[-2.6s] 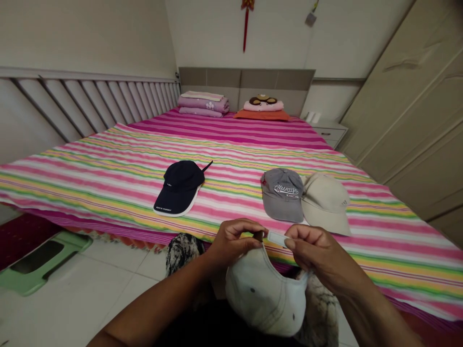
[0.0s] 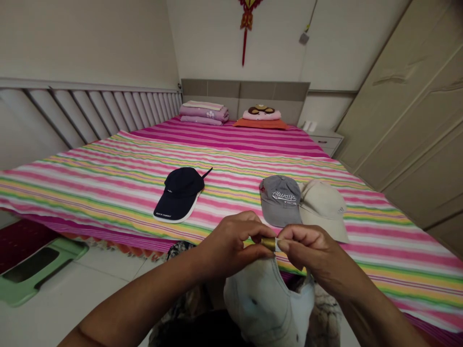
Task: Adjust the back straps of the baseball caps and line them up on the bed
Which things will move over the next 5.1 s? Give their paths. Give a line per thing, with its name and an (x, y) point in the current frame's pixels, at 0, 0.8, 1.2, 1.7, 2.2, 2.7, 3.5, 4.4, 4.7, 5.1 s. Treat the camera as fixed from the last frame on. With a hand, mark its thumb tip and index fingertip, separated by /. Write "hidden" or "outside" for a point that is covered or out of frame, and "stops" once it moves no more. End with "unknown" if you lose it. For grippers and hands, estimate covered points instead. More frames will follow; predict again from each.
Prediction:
pale blue cap with polo logo: (266, 303) (263, 307) (261, 308) (259, 305) (257, 302) (257, 304) (258, 295) stops
left hand: (277, 257)/(279, 238) (271, 257)/(274, 238) (265, 257)/(266, 238) (265, 255)/(265, 238) (260, 253)/(260, 238) (263, 255)/(263, 243) (259, 251)/(260, 240) (262, 255)/(263, 242) (261, 258)/(264, 244) (260, 250)/(260, 246)
right hand: (276, 239)/(282, 255) (270, 244)/(278, 257) (268, 242)/(274, 256) (268, 243)/(273, 251) (265, 244)/(270, 249) (267, 247)/(277, 245) (269, 244)/(270, 257) (270, 248)/(272, 259) stops

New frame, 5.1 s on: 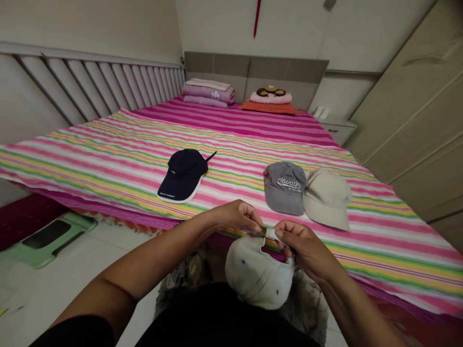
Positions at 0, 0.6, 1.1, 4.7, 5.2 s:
pale blue cap with polo logo: (259, 273) (257, 270) (274, 260) hidden (238, 225)
left hand: (263, 231)/(262, 227) (261, 230)/(261, 219) (231, 180)/(257, 175) unknown
right hand: (273, 231)/(277, 238) (273, 227)/(275, 234) (313, 211)/(302, 215) unknown

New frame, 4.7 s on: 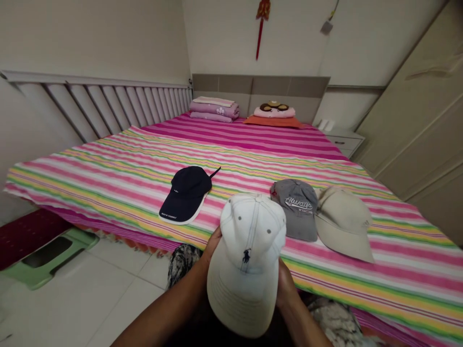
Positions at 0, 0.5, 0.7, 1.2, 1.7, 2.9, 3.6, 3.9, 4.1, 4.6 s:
pale blue cap with polo logo: hidden (244, 253) (240, 252) (233, 255) (237, 243) (254, 182) (255, 194) (254, 200) stops

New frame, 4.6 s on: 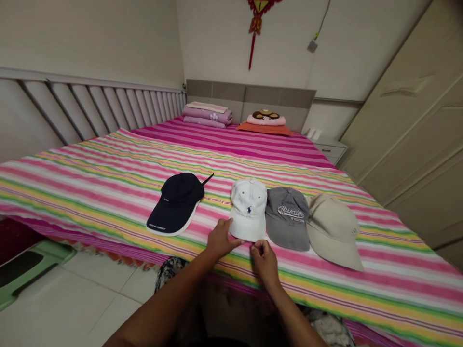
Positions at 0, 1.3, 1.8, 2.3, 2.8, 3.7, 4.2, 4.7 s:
navy baseball cap: (176, 201) (173, 200) (166, 198) (164, 188) (216, 216) (236, 282) (247, 305) (248, 328)
left hand: (241, 242)/(232, 219) (159, 226)/(155, 231) (150, 224)/(148, 232) (152, 208)/(147, 208) (198, 268)/(202, 254) (193, 242)/(207, 241) (201, 264)/(213, 251) (218, 276)/(228, 262)
right hand: (253, 246)/(255, 250) (248, 255)/(246, 256) (248, 255)/(245, 257) (248, 256)/(245, 259) (247, 236)/(231, 225) (275, 284)/(269, 263) (297, 315)/(291, 300) (313, 333)/(297, 316)

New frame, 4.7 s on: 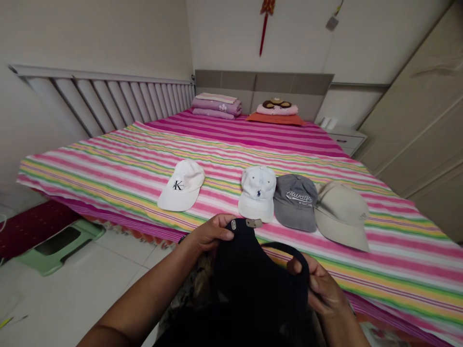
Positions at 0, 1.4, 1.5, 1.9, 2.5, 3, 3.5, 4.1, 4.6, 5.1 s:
navy baseball cap: (257, 280) (264, 291) (264, 291) (260, 287) (263, 290) (262, 291) (262, 292) (261, 289) (261, 293) (261, 293)
left hand: (232, 238)/(240, 230) (261, 236)/(266, 230) (264, 237)/(266, 229) (267, 240)/(262, 232) (258, 231)/(258, 225) (257, 230)/(257, 225) (259, 235)/(256, 227) (260, 242)/(259, 231) (261, 244)/(261, 233) (262, 246)/(262, 236)
right hand: (312, 282)/(300, 273) (305, 247)/(294, 248) (292, 243)/(287, 245) (267, 237)/(272, 244) (276, 229)/(276, 245) (275, 235)/(276, 248) (272, 234)/(273, 249) (267, 238)/(271, 249) stops

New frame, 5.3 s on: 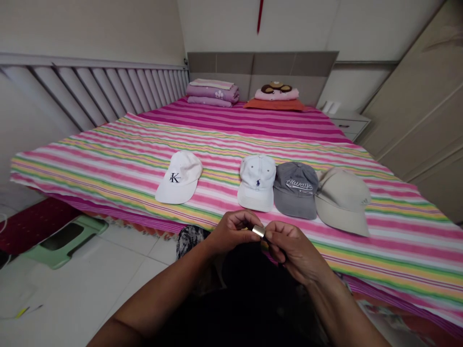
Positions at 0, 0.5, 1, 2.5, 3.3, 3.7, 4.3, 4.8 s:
left hand: (260, 238)/(260, 228) (259, 239)/(258, 227) (257, 236)/(257, 227) (253, 234)/(253, 225) (253, 241)/(251, 227) (255, 245)/(252, 231) (250, 234)/(253, 223) (248, 233)/(247, 226)
right hand: (262, 231)/(268, 239) (263, 228)/(267, 237) (261, 232)/(262, 238) (258, 237)/(265, 229) (255, 234)/(257, 251) (254, 233)/(256, 250) (254, 230)/(259, 246) (250, 242)/(251, 240)

